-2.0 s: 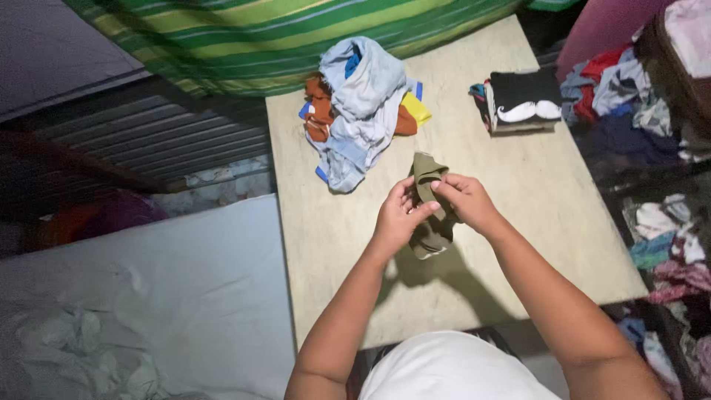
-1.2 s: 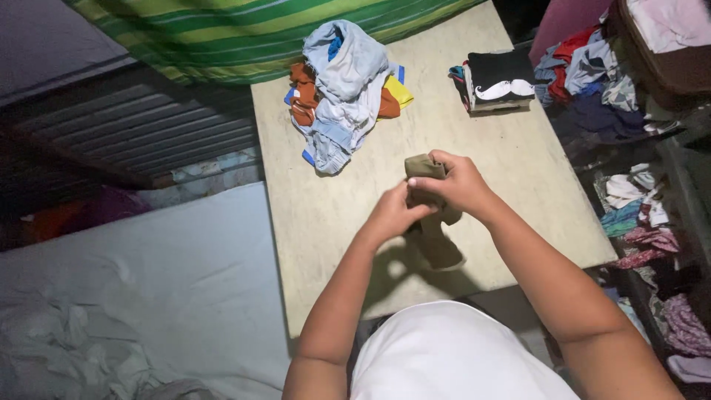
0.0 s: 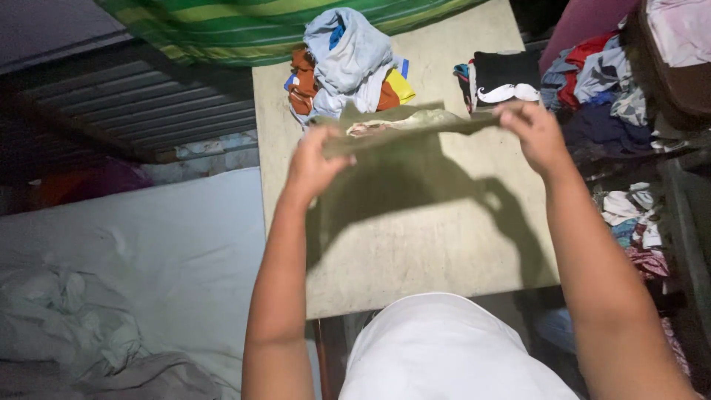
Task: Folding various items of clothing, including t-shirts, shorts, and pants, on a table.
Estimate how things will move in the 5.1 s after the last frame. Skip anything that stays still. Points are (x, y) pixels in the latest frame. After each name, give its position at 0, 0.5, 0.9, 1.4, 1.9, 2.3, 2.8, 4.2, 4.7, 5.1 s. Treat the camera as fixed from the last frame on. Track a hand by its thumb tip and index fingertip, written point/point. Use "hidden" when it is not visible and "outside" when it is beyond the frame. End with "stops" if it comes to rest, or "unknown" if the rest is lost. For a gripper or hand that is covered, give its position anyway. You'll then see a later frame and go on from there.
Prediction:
olive green printed t-shirt: (409, 122) (407, 223) (405, 233) (404, 233) (405, 234) (402, 205) (403, 194) (407, 210) stops
left hand: (346, 159)/(335, 137) (366, 279)/(363, 267) (349, 214)/(341, 209) (340, 221)/(332, 219) (344, 220)/(336, 221) (332, 190)/(327, 184) (342, 233)/(344, 224) (356, 220)/(351, 219) (357, 221)/(363, 223) (362, 235)/(361, 226)
right hand: (502, 116)/(496, 112) (473, 253)/(480, 255) (452, 186)/(457, 184) (441, 171)/(450, 175) (445, 196)/(447, 200) (466, 167)/(467, 150) (458, 218)/(456, 203) (407, 222)/(415, 211) (390, 226)/(389, 225) (387, 237)/(392, 237)

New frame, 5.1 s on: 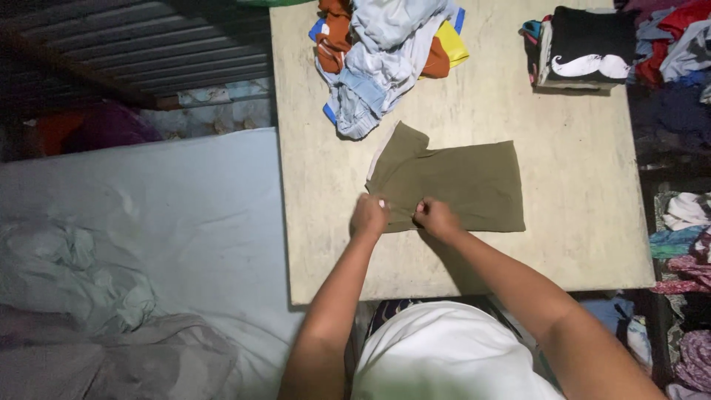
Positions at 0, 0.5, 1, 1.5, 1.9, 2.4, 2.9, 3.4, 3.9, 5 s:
olive green printed t-shirt: (447, 186) (445, 186) (440, 197) (443, 203) (440, 203) (442, 204) (442, 202) (439, 201) (430, 206) (405, 203)
left hand: (389, 208)/(387, 197) (376, 178)/(362, 167) (390, 156)/(379, 149) (376, 203)/(378, 199) (374, 219)/(380, 212) (381, 216)/(375, 212) (398, 202)/(396, 185) (409, 209)/(407, 184) (471, 244)/(473, 216) (424, 205)/(418, 193)
right hand: (415, 212)/(421, 212) (421, 206)/(427, 196) (489, 160)/(486, 147) (502, 194)/(504, 187) (504, 203)/(505, 195) (406, 201)/(410, 185) (417, 196)/(419, 187) (480, 192)/(494, 168) (485, 200)/(499, 197) (443, 219)/(452, 187)

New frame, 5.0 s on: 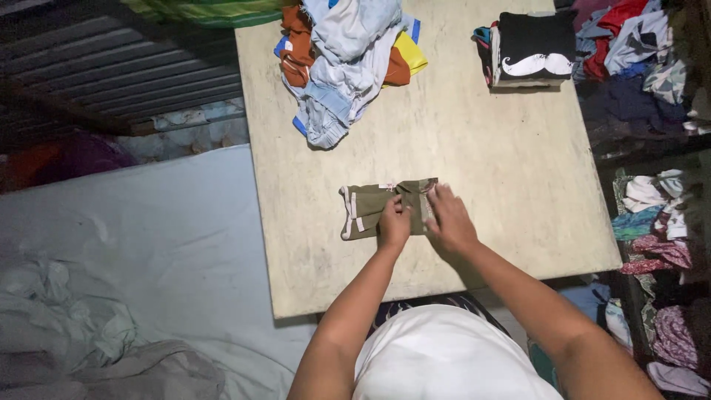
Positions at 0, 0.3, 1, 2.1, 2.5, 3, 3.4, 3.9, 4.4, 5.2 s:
olive green printed t-shirt: (389, 208) (391, 213) (391, 213) (390, 211) (392, 212) (382, 212) (383, 210) (385, 209) (389, 204) (430, 159)
left hand: (407, 208)/(400, 197) (456, 226)/(455, 203) (409, 206)/(396, 193) (420, 230)/(420, 212) (410, 198)/(410, 192) (363, 201)/(372, 201) (363, 198)/(364, 205) (388, 209)/(387, 196) (385, 205)/(374, 182) (415, 153)/(415, 144)
right hand: (426, 220)/(433, 188) (423, 226)/(430, 193) (422, 218)/(432, 190) (426, 213)/(442, 187) (419, 207)/(426, 194) (390, 219)/(391, 193) (410, 233)/(397, 203) (400, 189)/(403, 168) (389, 210)/(402, 185) (459, 164)/(470, 150)

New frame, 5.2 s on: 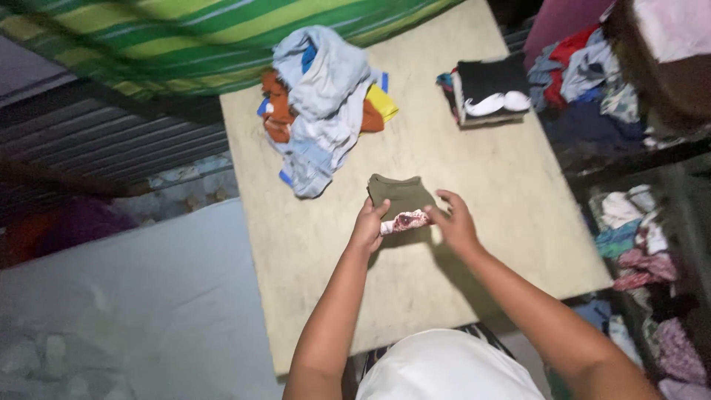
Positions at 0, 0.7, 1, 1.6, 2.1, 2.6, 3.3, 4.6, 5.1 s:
olive green printed t-shirt: (401, 204) (497, 83) (483, 88) (495, 79) (515, 86) stops
light blue denim shorts: (324, 70) (324, 70) (324, 70) (324, 70) (324, 70) (354, 82) (371, 110) (427, 263) (410, 232)
teal blue garment: (308, 58) (308, 58) (308, 58) (308, 58) (308, 58) (326, 71) hidden (382, 183) (382, 183)
left hand: (388, 200)/(388, 191) (474, 74)/(468, 72) (461, 91)/(442, 91) (447, 103)/(441, 100) (346, 129)/(340, 125) (366, 82)/(366, 78) (410, 129)/(403, 133) (378, 223)/(347, 202) (353, 260)/(375, 236)
right hand: (428, 207)/(438, 192) (519, 95)/(517, 94) (502, 102)/(509, 93) (465, 95)/(475, 67) (464, 102)/(477, 80) (433, 148)/(444, 115) (425, 204)/(457, 162) (443, 225)/(439, 213) (487, 198)/(481, 182)

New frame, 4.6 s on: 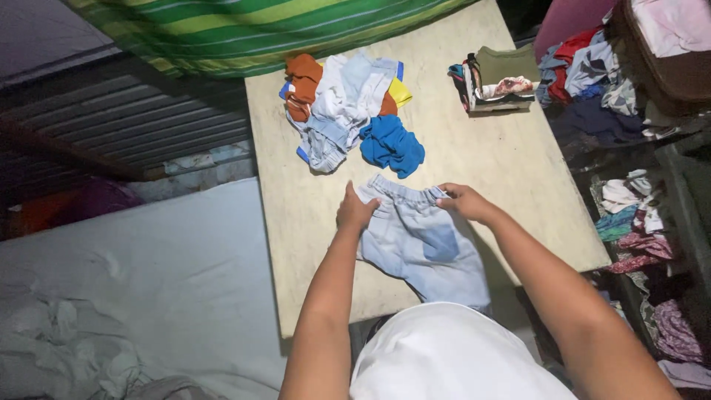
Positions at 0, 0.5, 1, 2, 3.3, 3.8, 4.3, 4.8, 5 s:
light blue denim shorts: (422, 242) (410, 191) (428, 195) (419, 209) (401, 229) (401, 229) (406, 233) (395, 183) (400, 153)
left hand: (378, 200)/(349, 183) (359, 206)/(378, 190) (425, 234)/(439, 213) (396, 234)/(395, 211) (401, 229)/(402, 212) (374, 227)/(360, 209) (367, 255)/(347, 256) (333, 200)/(356, 191) (354, 158)/(355, 154)
right hand: (437, 203)/(434, 195) (477, 156)/(471, 145) (443, 191)/(431, 180) (447, 198)/(428, 184) (404, 229)/(401, 206) (407, 236)/(410, 208) (380, 218)/(384, 202) (423, 170)/(413, 166) (432, 134)/(425, 126)

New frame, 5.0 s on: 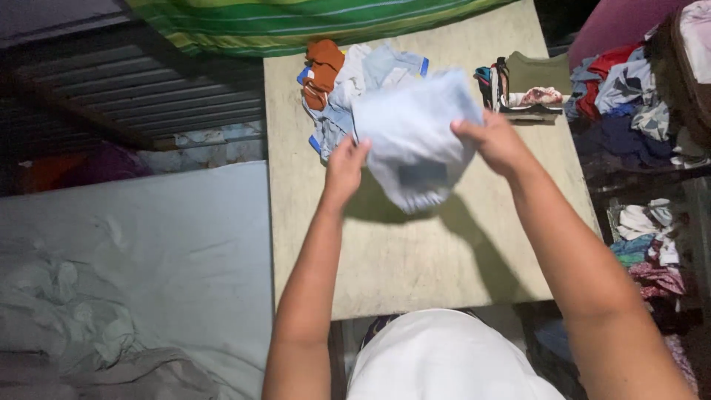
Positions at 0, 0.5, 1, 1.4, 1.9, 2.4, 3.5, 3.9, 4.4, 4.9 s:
light blue denim shorts: (418, 142) (401, 207) (399, 217) (400, 222) (401, 219) (405, 209) (404, 213) (404, 213) (412, 216) (477, 118)
left hand: (368, 143)/(370, 138) (375, 247)/(365, 251) (374, 245)/(365, 247) (361, 256)/(378, 244) (363, 252)/(377, 238) (376, 217)/(365, 215) (400, 221)/(394, 201) (400, 219)/(381, 197) (397, 212)/(396, 215) (425, 120)/(426, 127)
right hand: (454, 126)/(447, 117) (427, 245)/(428, 239) (421, 235)/(433, 243) (440, 256)/(417, 239) (443, 261)/(419, 234) (431, 200)/(429, 206) (404, 222)/(398, 198) (404, 221)/(399, 198) (424, 217)/(430, 196) (476, 130)/(473, 124)

